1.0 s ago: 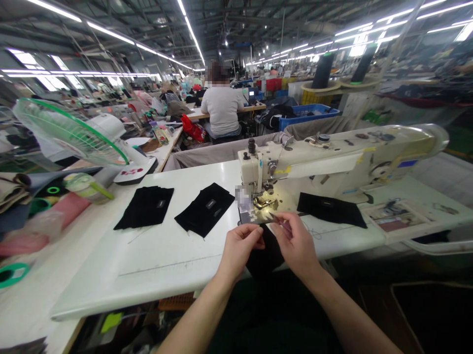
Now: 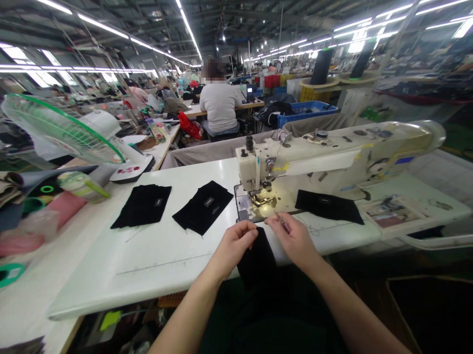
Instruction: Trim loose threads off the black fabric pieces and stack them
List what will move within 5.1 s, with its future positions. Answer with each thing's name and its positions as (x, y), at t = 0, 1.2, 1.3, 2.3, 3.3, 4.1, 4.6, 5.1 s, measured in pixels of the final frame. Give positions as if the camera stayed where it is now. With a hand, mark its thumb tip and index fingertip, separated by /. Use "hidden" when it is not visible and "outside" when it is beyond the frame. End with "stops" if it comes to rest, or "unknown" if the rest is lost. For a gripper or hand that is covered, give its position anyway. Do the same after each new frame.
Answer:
black fabric piece with label: (257, 258) (255, 259) (255, 258) (261, 256) (264, 259) stops
metal thread snips: (283, 224) (274, 237) (275, 238) hidden (267, 234) (284, 220) (281, 226) (280, 225)
left hand: (259, 232)/(258, 237) (258, 236)/(261, 238) (258, 236)/(262, 238) (258, 229)/(251, 229) (265, 235)/(263, 240) (261, 234)/(261, 242) (262, 235)/(261, 242) (265, 238)/(265, 243)
right hand: (273, 219)/(270, 223) (268, 238)/(265, 237) (269, 237)/(266, 235) unknown

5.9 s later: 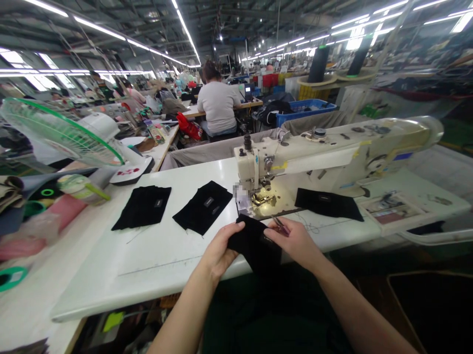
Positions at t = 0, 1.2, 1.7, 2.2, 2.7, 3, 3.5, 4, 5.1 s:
black fabric piece with label: (260, 248) (261, 248) (258, 244) (259, 242) (258, 243) (257, 239) (257, 240) (251, 235) (253, 236)
metal thread snips: (281, 227) (277, 223) (275, 227) (290, 216) (270, 227) (287, 217) (270, 228) (285, 226) (281, 227)
left hand: (244, 223)/(249, 224) (256, 234)/(258, 230) (252, 230)/(257, 225) (252, 230)/(255, 225) (253, 229)/(253, 221) (250, 227)/(252, 220) (251, 227)/(249, 218) (243, 223)/(250, 219) (256, 232)/(255, 223)
right hand: (265, 229)/(268, 232) (270, 221)/(272, 226) (270, 226)/(268, 226) (278, 218)/(281, 226) (271, 227)/(267, 227) (278, 219)/(279, 223) (272, 229)/(268, 230) (274, 222)/(274, 225) (270, 222)/(270, 225)

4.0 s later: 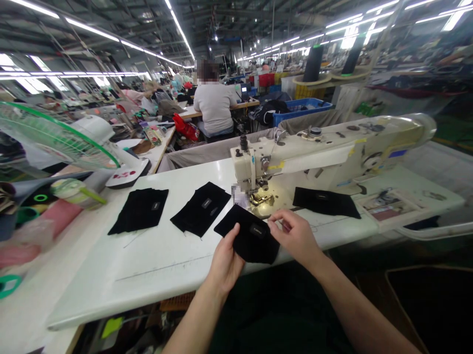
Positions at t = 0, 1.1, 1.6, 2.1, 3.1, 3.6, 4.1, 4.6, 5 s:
metal thread snips: (283, 225) (279, 227) (286, 222) (281, 225) (284, 222) (296, 206) (288, 220) (299, 210) (283, 231)
left hand: (241, 224)/(248, 219) (254, 232)/(253, 223) (249, 228)/(254, 223) (254, 232)/(253, 226) (243, 227)/(251, 221) (244, 228)/(251, 221) stops
right hand: (272, 222)/(272, 225) (268, 222)/(268, 225) (273, 218)/(272, 221) (274, 222)/(273, 222) (268, 222)/(269, 226) (284, 208)/(283, 219) (275, 218)/(275, 227) (286, 208)/(286, 221) (275, 226)/(272, 227)

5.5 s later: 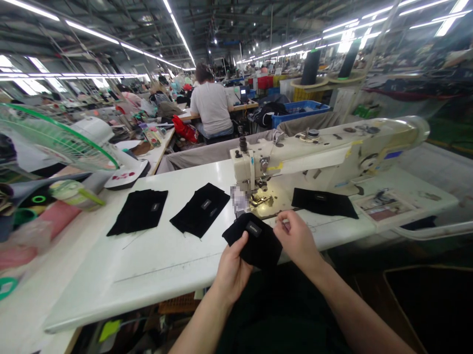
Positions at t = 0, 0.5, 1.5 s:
black fabric piece with label: (254, 241) (257, 242) (322, 200)
metal thread snips: (285, 225) (292, 222) (355, 187)
left hand: (248, 231)/(251, 224) (257, 236)/(255, 225) (276, 237)/(278, 230)
right hand: (280, 222)/(279, 223) (279, 217)/(277, 225) (341, 184)/(343, 187)

